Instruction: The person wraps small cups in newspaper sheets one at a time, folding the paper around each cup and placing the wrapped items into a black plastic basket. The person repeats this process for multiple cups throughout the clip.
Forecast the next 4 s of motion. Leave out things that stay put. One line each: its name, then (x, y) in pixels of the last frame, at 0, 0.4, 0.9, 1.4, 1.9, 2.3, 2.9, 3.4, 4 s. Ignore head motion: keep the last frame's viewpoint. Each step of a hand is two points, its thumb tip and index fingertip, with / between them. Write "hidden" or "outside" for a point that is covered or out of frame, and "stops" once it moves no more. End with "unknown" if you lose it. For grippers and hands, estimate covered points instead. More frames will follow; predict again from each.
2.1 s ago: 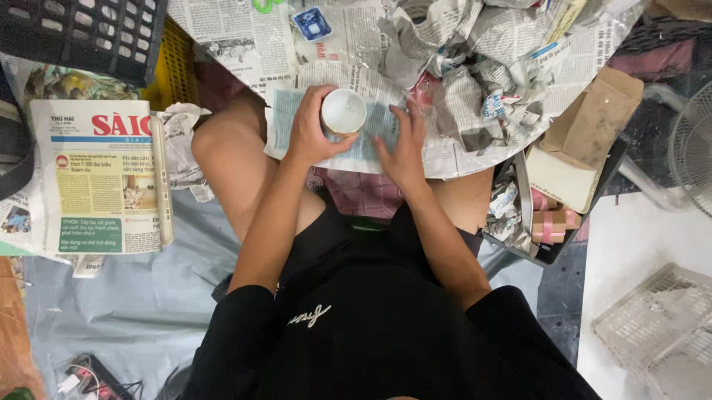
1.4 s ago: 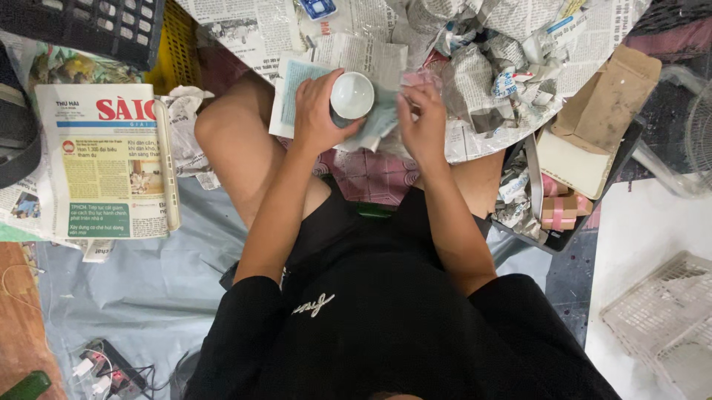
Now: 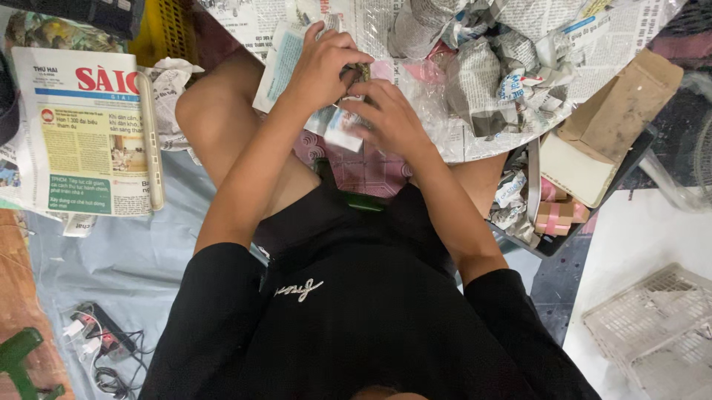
newspaper sheet with pale teal text panel: (328, 83) (330, 83) (327, 80) (324, 73) (343, 74) (342, 70) (334, 61) (340, 76) (365, 110)
left hand: (352, 75)/(369, 63) (350, 75)/(366, 59) (315, 72)/(316, 47) (302, 88)/(308, 93) (346, 119)/(344, 87) (336, 118)/(341, 100) (344, 88)/(333, 48) (346, 95)/(337, 46) (366, 151)/(361, 79)
right hand: (353, 130)/(345, 107) (356, 88)/(365, 78) (341, 128)/(341, 100) (346, 114)/(350, 105) (349, 106)/(350, 85) (343, 138)/(345, 93) (344, 112)/(347, 99) (345, 117)/(353, 103) (365, 154)/(372, 139)

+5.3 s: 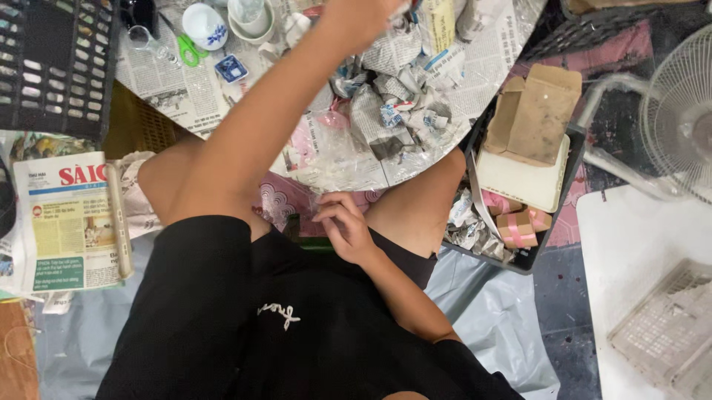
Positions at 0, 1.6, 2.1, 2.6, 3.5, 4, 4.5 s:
newspaper sheet with blue headline: hidden hidden hidden hidden (332, 203) (342, 206) (317, 204)
right hand: (327, 219)/(319, 219) (123, 271)/(79, 244) (126, 248)/(93, 225) (162, 237)/(137, 221) (351, 210)/(347, 200) (361, 206)/(359, 214) (376, 195)/(354, 186)

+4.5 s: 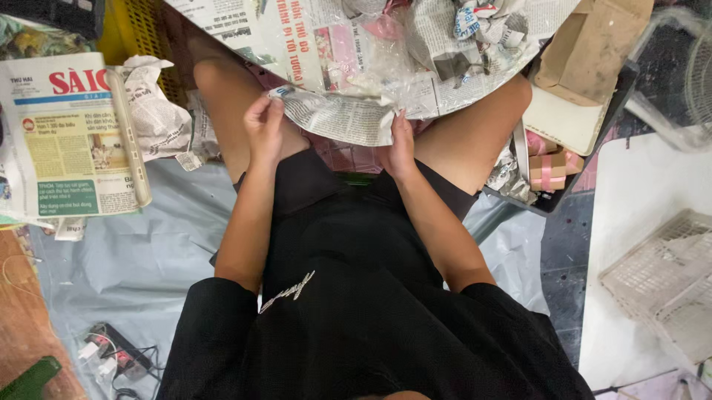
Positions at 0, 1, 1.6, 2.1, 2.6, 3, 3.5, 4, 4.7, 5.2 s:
small white cup with blue pattern: hidden hidden hidden hidden hidden hidden hidden outside outside (258, 21)
newspaper sheet with blue headline: (337, 116) (320, 130) (298, 108) (303, 78) (300, 68) (275, 52) (271, 56) (269, 56) (268, 40) (279, 55)
left hand: (280, 100)/(282, 95) (326, 157)/(322, 134) (324, 163)/(314, 130) (270, 120)/(268, 107) (256, 90)/(235, 82) (323, 69)/(319, 36) (339, 75)/(319, 30) (332, 71)/(320, 32) (228, 30)/(212, 13) (234, 40)/(224, 40)
right hand: (404, 110)/(377, 100) (332, 162)/(334, 154) (322, 172)/(317, 154) (360, 117)/(354, 114) (361, 99)/(344, 108) (327, 117)/(318, 147) outside outside (295, 67)/(290, 50) (281, 74)/(272, 59)

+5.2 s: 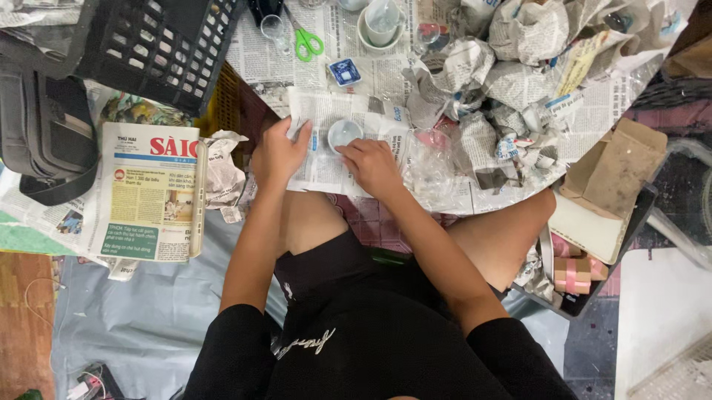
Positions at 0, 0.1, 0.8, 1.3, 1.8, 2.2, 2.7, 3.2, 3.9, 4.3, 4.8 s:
newspaper sheet with blue headline: (343, 144) (349, 147) (361, 145) (345, 148) (356, 155) (343, 149) (340, 147) (347, 138) stops
left hand: (309, 131)/(300, 128) (320, 129)/(314, 119) (354, 133)/(342, 126) (342, 122)/(354, 93) (352, 124)/(353, 117) (345, 121)/(343, 115) (321, 143)/(327, 115) (331, 146)/(333, 142) (337, 142)/(329, 135) (339, 141)/(333, 126) (342, 160)/(340, 139)
right hand: (343, 160)/(337, 148) (342, 166)/(340, 147) (375, 144)/(396, 122) (347, 160)/(350, 138) (387, 167)/(390, 163) (352, 164)/(358, 137) (366, 168)/(361, 139) (356, 154)/(354, 137) (347, 178)/(340, 134) (350, 155)/(349, 137) (346, 151)/(353, 142)

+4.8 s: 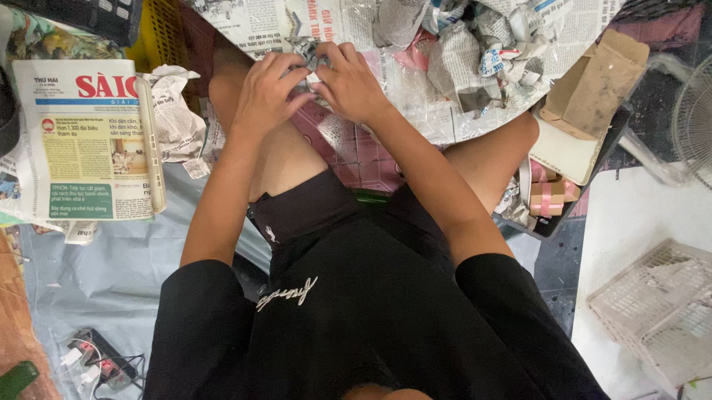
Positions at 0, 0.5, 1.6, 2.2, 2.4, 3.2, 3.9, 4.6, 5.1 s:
newspaper sheet with blue headline: (309, 69) (336, 93) (534, 36) (524, 25) stops
newspaper sheet with red headline and blue pictures: hidden hidden hidden hidden hidden hidden hidden outside (288, 103)
left hand: (311, 98)/(307, 72) (337, 109)/(320, 99) (393, 159)/(395, 126) (382, 153)/(396, 126) (303, 104)/(313, 79) outside outside outside (251, 93)/(258, 77)
right hand: (314, 87)/(322, 76) (334, 137)/(342, 84) (516, 29)/outside (424, 142)/(468, 117) (352, 174)/(370, 142) (246, 151)/(228, 116) (238, 154)/(223, 124) (239, 162)/(224, 136) (306, 155)/(306, 113)

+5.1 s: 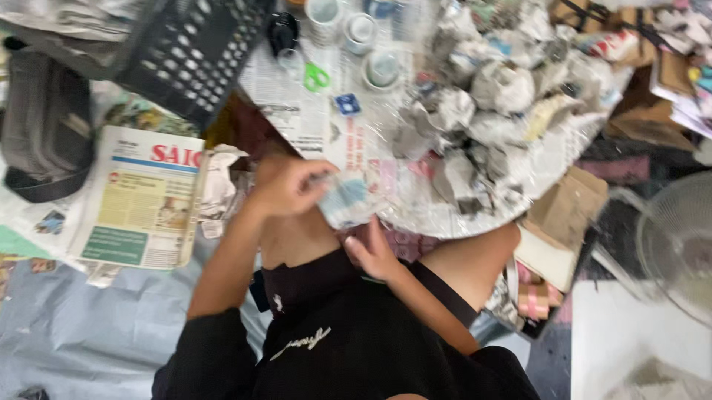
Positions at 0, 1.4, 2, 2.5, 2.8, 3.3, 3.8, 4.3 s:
newspaper sheet with red headline and blue pictures: (349, 198) (415, 274) (386, 228) (341, 241) (349, 278) (338, 210) (360, 193) (366, 197)
left hand: (325, 187)/(332, 177) (405, 281)/(403, 257) (330, 237)/(334, 211) (360, 251)/(359, 245) (382, 269)/(379, 256) (283, 177)/(287, 172) (291, 160)/(308, 160) (358, 173)/(344, 167)
right hand: (349, 238)/(356, 207) (421, 313)/(436, 299) (422, 278)/(436, 264) (412, 302)/(409, 249) (370, 284)/(383, 263) (420, 250)/(428, 235) (406, 278)/(418, 253) (388, 293)/(403, 261)

